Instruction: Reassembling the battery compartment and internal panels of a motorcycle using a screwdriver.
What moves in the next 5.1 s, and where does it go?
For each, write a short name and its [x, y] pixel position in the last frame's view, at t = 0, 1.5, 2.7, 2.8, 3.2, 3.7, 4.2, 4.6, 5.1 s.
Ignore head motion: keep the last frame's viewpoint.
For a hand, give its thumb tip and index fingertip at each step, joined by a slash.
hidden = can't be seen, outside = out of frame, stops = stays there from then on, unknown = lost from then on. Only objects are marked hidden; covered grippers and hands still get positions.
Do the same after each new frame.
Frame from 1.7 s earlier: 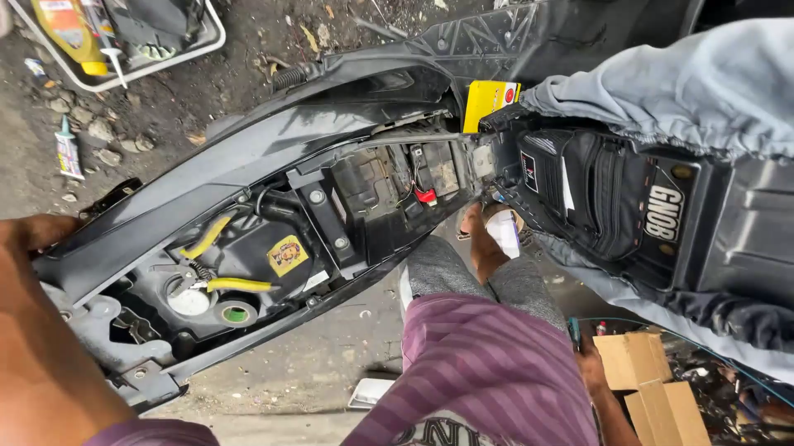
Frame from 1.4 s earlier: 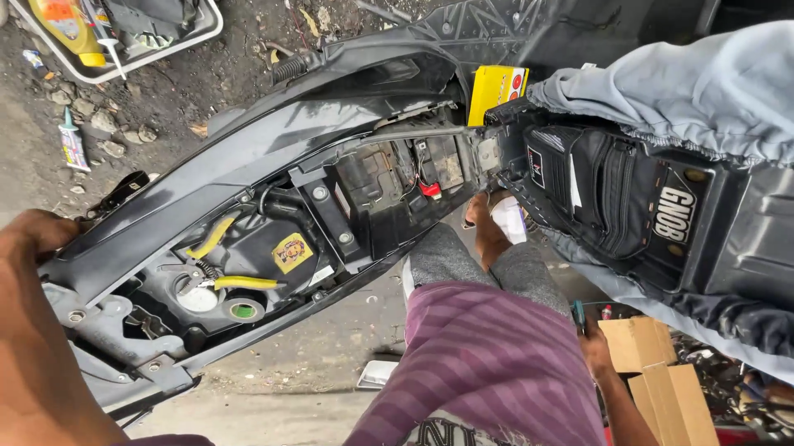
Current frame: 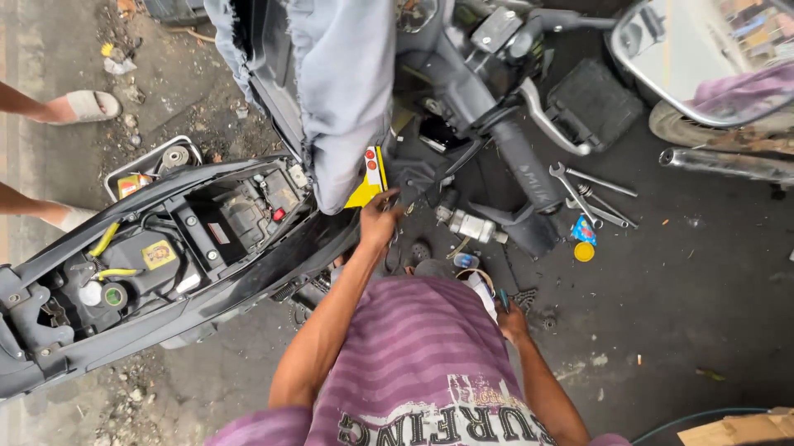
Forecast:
blue-handled screwdriver: [504, 301] [515, 294] [366, 219] [400, 211] [389, 148] [391, 172] [375, 166] [371, 162] [364, 161]
motorcycle seat with grey cover: [316, 68] [316, 68] [316, 68] [316, 68] [380, 16] [396, 27] [380, 20] [373, 17] [361, 9]
left hand: [401, 208]/[397, 190] [426, 114]/[416, 110] [346, 231]/[356, 230] [312, 232]/[337, 215] outside outside outside outside outside
right hand: [495, 298]/[494, 300] [507, 294]/[509, 293] [363, 231]/[359, 224] [379, 221]/[381, 218] [354, 132]/[382, 124] [353, 125]/[407, 134] [335, 120]/[394, 125] [333, 119]/[386, 125] [330, 116]/[378, 123]

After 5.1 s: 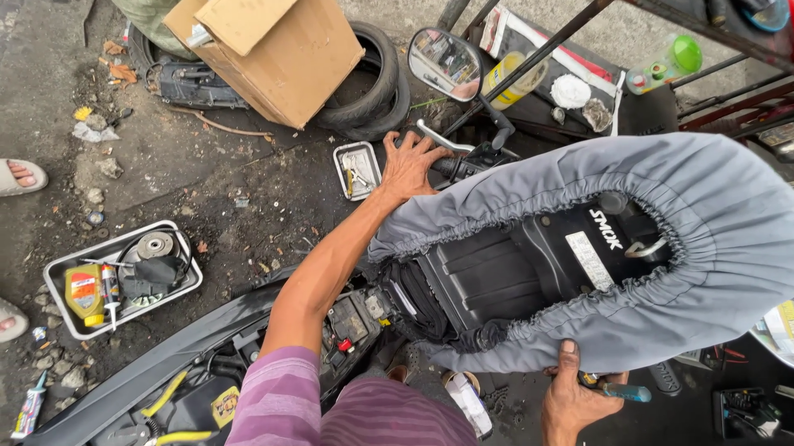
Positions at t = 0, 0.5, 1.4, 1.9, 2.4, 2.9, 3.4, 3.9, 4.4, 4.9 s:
blue-handled screwdriver: [620, 391] [604, 387] [562, 413] [596, 404] [527, 370] [436, 386] [461, 365] [445, 373] [451, 387] [441, 407]
motorcycle seat with grey cover: [577, 254] [561, 243] [501, 259] stops
ignition key bunch: hidden hidden [520, 294] [514, 269] [517, 307] stops
left hand: [455, 196]/[449, 151] [444, 178]/[450, 154] [516, 347]/[497, 334] [519, 267]/[505, 269] [495, 385]/[478, 370] [299, 412]/[291, 403] [351, 435]/[345, 428] outside [320, 419]/[312, 426] outside
right hand: [574, 343]/[602, 347] [559, 341]/[585, 344] [552, 408]/[550, 410] [577, 398]/[583, 408] [524, 383]/[514, 376] [442, 395]/[440, 391] [454, 375]/[464, 365] [446, 383]/[444, 366] [449, 387]/[446, 380] [443, 411]/[438, 395]

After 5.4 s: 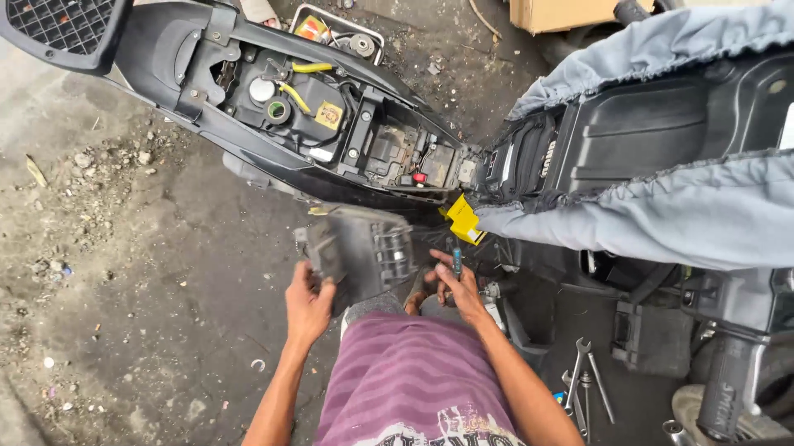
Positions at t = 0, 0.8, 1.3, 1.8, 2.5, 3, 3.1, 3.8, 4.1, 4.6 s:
blue-handled screwdriver: [457, 263] [517, 281] [509, 291] [506, 265] [493, 201] [484, 169] [490, 166] [478, 174] [500, 152] [457, 179]
black plastic battery cover: [357, 251] [457, 220] [455, 209] [453, 193] [439, 151] [425, 126] [433, 117] [420, 136] [449, 122] [431, 148]
left hand: [329, 283]/[322, 270] [387, 181]/[393, 176] [405, 184]/[406, 184] [410, 175]/[405, 185] [402, 142]/[400, 152] [387, 148]/[387, 138] [385, 144]/[385, 137] [393, 136]/[395, 123] [382, 109]/[380, 103] [421, 174]/[419, 146]
right hand: [438, 267]/[433, 252] [477, 283]/[496, 277] [467, 287]/[489, 285] [468, 263]/[489, 265] [455, 199]/[472, 201] [450, 174]/[468, 166] [457, 174]/[472, 170] [452, 177]/[466, 160] [472, 155]/[487, 139] [448, 185]/[453, 171]

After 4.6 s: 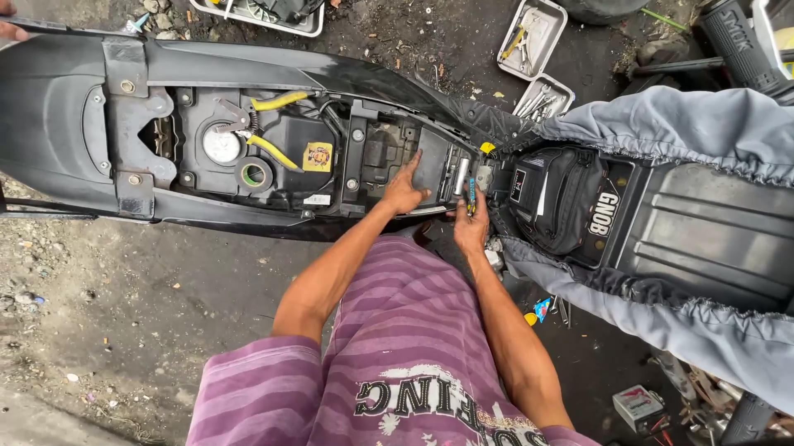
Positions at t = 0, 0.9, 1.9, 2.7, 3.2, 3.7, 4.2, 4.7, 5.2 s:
blue-handled screwdriver: [471, 195] [474, 185] [470, 188] [467, 182] [475, 184] [464, 188] [460, 189] [552, 268] [638, 342]
left hand: [431, 195]/[421, 154] [414, 182]/[409, 148] [404, 221]/[400, 209] [402, 214]/[395, 206] [412, 222]/[404, 194] [447, 173]/[387, 141] [448, 162]/[395, 136] [448, 162]/[403, 144] [427, 157]/[407, 130]
right hand: [463, 202]/[466, 185] [462, 194]/[471, 189] [458, 197]/[470, 192] [460, 189]/[463, 188] [461, 191]/[471, 191] [460, 194]/[464, 193] [458, 195]/[462, 195] [472, 190]/[478, 187] [636, 342]/[649, 331]

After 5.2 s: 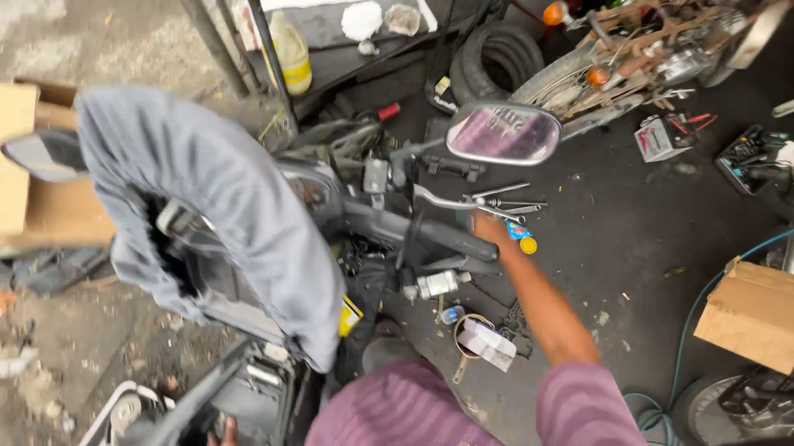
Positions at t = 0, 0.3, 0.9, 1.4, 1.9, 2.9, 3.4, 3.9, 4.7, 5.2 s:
blue-handled screwdriver: [473, 223] [419, 120] [412, 330] [306, 380] [269, 360] [279, 350] [305, 366] [275, 353] [268, 345] [265, 343]
black plastic battery cover: [254, 394] [256, 392] [239, 413] [264, 386] [252, 387] [255, 391] [265, 391] [252, 392] [249, 389] [265, 378]
left hand: [231, 403]/[209, 411] [236, 419]/[201, 429] outside [264, 396]/[243, 408] [271, 391]/[233, 403] [277, 390]/[233, 404] [284, 391]/[240, 403] [268, 389]/[234, 403] [264, 386]/[234, 404] [273, 383]/[259, 395]
right hand: [469, 228]/[466, 208] [454, 145]/[457, 137] [414, 339]/[406, 325] [312, 387]/[312, 379] [267, 367]/[276, 356] [274, 374]/[282, 361] [299, 377]/[306, 365] [267, 372]/[281, 353] [264, 363]/[271, 346] [268, 364]/[273, 348]

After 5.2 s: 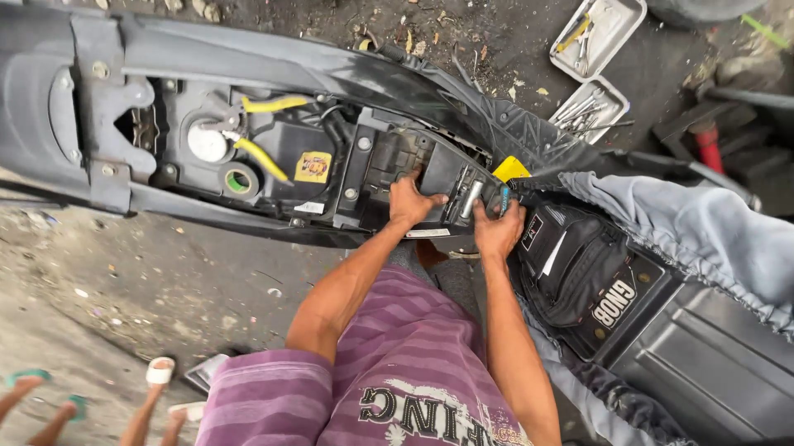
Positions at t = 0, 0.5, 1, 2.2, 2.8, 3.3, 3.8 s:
blue-handled screwdriver: [504, 199] [498, 198] [438, 137] [471, 146] [459, 161] [452, 148] [410, 235]
black plastic battery cover: [452, 188] [458, 183] [437, 185] [450, 183] [435, 182] [432, 182] [449, 180]
left hand: [445, 197]/[421, 167] [448, 196]/[429, 173] [444, 192]/[425, 165] [445, 190]/[427, 162] [441, 186]/[420, 163] [439, 180]/[421, 160] [445, 197]/[421, 185]
right hand: [476, 203]/[497, 211] [480, 203]/[492, 213] [423, 144]/[432, 135] [456, 150]/[462, 145] [456, 162]/[465, 159] [446, 148]/[455, 140] [401, 232]/[408, 224]

